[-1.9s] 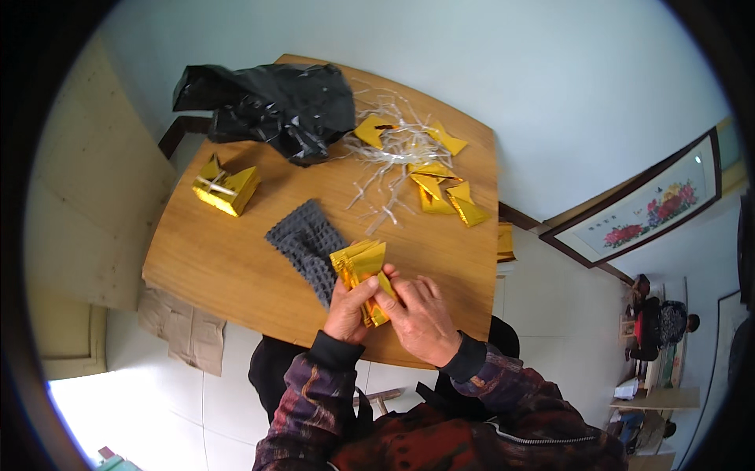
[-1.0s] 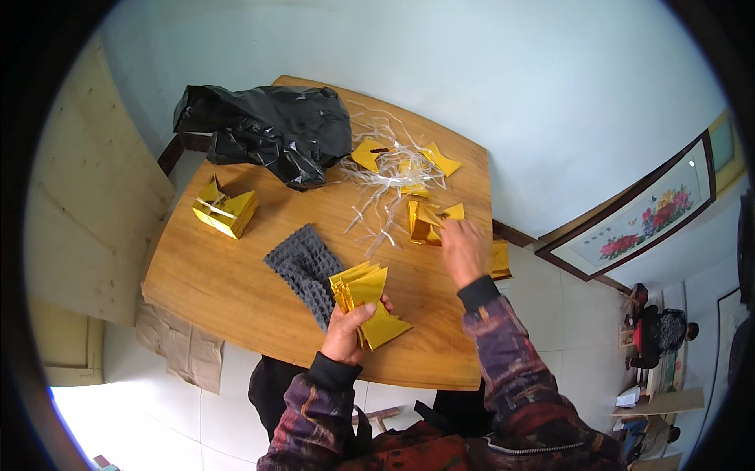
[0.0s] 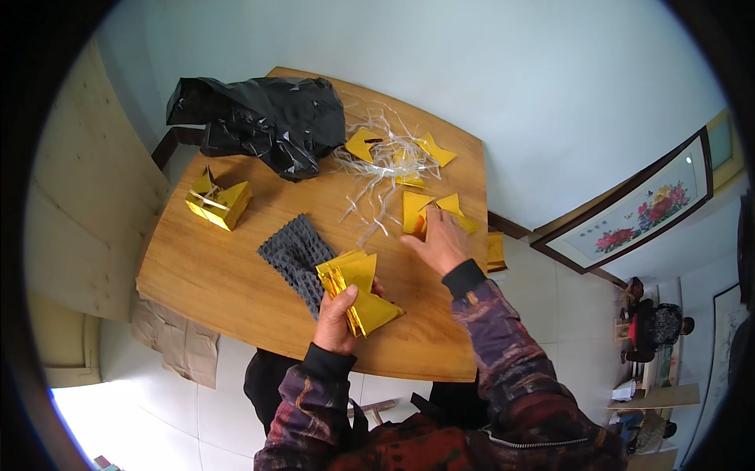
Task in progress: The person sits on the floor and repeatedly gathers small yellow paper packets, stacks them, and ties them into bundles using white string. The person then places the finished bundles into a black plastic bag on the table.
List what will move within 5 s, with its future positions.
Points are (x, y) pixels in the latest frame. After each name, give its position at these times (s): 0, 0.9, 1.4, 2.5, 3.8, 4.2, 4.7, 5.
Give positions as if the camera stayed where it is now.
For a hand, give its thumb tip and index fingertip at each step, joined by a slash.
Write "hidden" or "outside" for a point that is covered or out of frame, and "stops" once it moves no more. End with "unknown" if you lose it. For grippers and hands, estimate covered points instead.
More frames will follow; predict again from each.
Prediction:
tangle of white string: (387, 162) (387, 162) (387, 162) (387, 162) (387, 162) (394, 185) (390, 173) (390, 173)
folded gold paper packet: (416, 213) (367, 291) hidden hidden hidden hidden hidden hidden
folded gold paper packet: (457, 212) (457, 212) (462, 218) (366, 288) hidden hidden hidden hidden
folded gold paper packet: (408, 174) (408, 174) (408, 174) (408, 174) (408, 186) (448, 273) (383, 287) (376, 290)
left hand: (352, 286)/(356, 262) (372, 300)/(341, 253) (369, 297)/(349, 254) (366, 299)/(340, 254) (373, 302)/(353, 258) (373, 298)/(356, 257) (381, 300)/(338, 252) (371, 306)/(340, 256)
right hand: (408, 236)/(428, 210) (367, 324)/(377, 281) (463, 233)/(472, 206) (407, 259)/(412, 236) (414, 185)/(418, 193) (466, 287)/(471, 287) (400, 307)/(408, 307) (400, 291)/(406, 290)

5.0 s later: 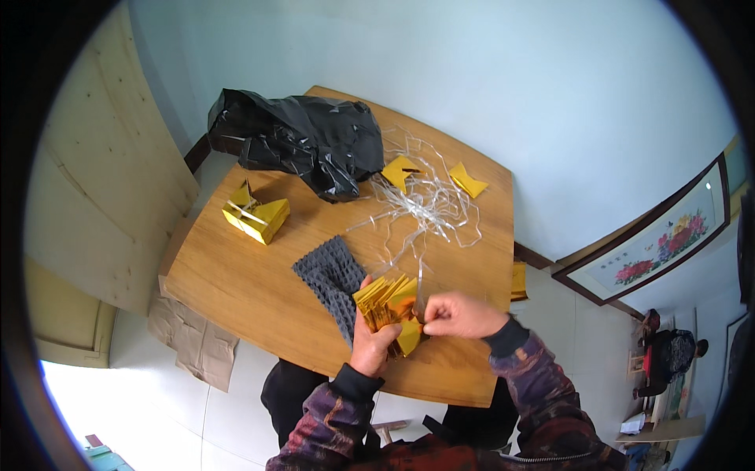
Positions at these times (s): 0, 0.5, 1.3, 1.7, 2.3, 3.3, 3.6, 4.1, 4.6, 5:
stack of gold paper packets: (387, 311) (386, 314) (384, 312) (383, 313) (386, 315) (331, 312) (262, 272) (301, 272) (315, 272) (312, 271)
black plastic bag: (309, 139) (309, 139) (309, 139) (309, 139) (309, 139) (309, 139) (309, 139) (335, 154) (364, 168) (364, 176)
folded gold paper packet: (400, 172) (400, 170) (396, 309) hidden hidden hidden hidden hidden hidden hidden
left hand: (399, 329)/(371, 279) (388, 329)/(370, 280) (380, 315)/(375, 278) (391, 324)/(370, 278) (393, 325)/(372, 278) (332, 319)/(304, 271) (253, 282)/(240, 232) (304, 287)/(287, 228) (321, 288)/(300, 230) (312, 286)/(295, 229)
right hand: (427, 316)/(433, 316) (399, 180)/(410, 178) (422, 324)/(400, 302) (439, 289)/(430, 274) (475, 198)/(482, 183) (403, 312)/(404, 274) (361, 203)/(370, 155) (454, 180)/(451, 167) (463, 213)/(451, 185) (349, 269)/(330, 259)

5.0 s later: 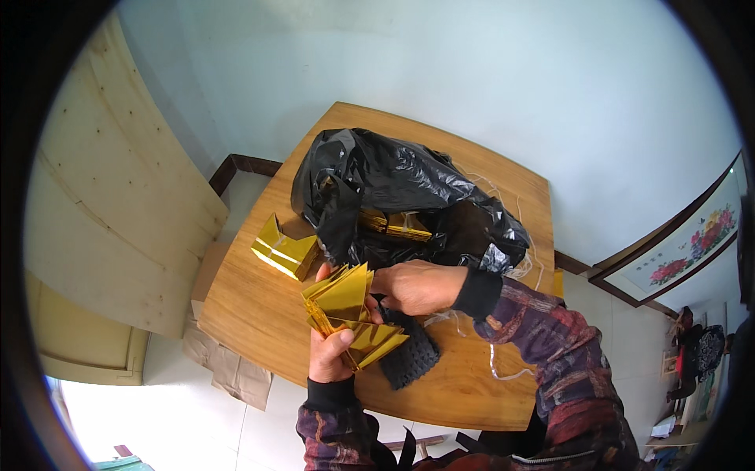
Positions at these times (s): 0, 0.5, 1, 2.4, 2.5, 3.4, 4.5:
stack of gold paper packets: (350, 314) (318, 312) (314, 270) (255, 228) (302, 249) (275, 185) (278, 202)
black plastic bag: (399, 206) (387, 213) (396, 206) (407, 187) (411, 185) (391, 188) (352, 187)
left hand: (351, 335)/(329, 268) (320, 337)/(285, 269) (326, 278)/(284, 237) (237, 243)/(255, 185) (285, 264)/(289, 195) (281, 179)/(280, 161) (299, 216)/(296, 209)
right hand: (388, 304)/(368, 294) (389, 214)/(383, 212) (392, 250)/(377, 224) (456, 168)/(432, 126) (457, 165)/(433, 126) (450, 198)/(437, 162) (309, 170)/(306, 162)

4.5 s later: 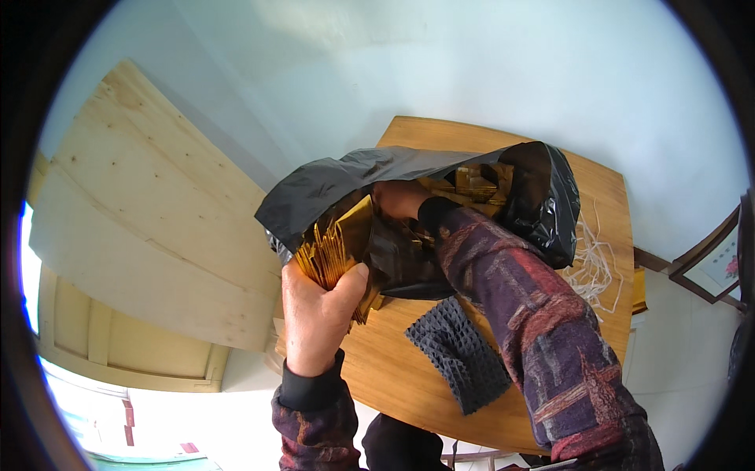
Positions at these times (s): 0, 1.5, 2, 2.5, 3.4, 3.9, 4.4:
stack of gold paper packets: (336, 250) (466, 368) (438, 328) (395, 186) (330, 173) (379, 149) (388, 159)
black plastic bag: (419, 212) (466, 228) (466, 228) (470, 229) (424, 202) (463, 193) (460, 195)
left hand: (358, 263)/(355, 253) (457, 375)/(450, 318) (442, 340)/(431, 272) (405, 187)/(400, 162) (333, 199)/(318, 143) (380, 180)/(347, 124) (387, 197)/(347, 133)
right hand: (376, 194)/(372, 185) (473, 382)/(496, 346) (488, 304)/(492, 283) (545, 289)/(547, 283) (468, 309)/(466, 288) (577, 216)/(571, 198) (525, 228)/(517, 214)

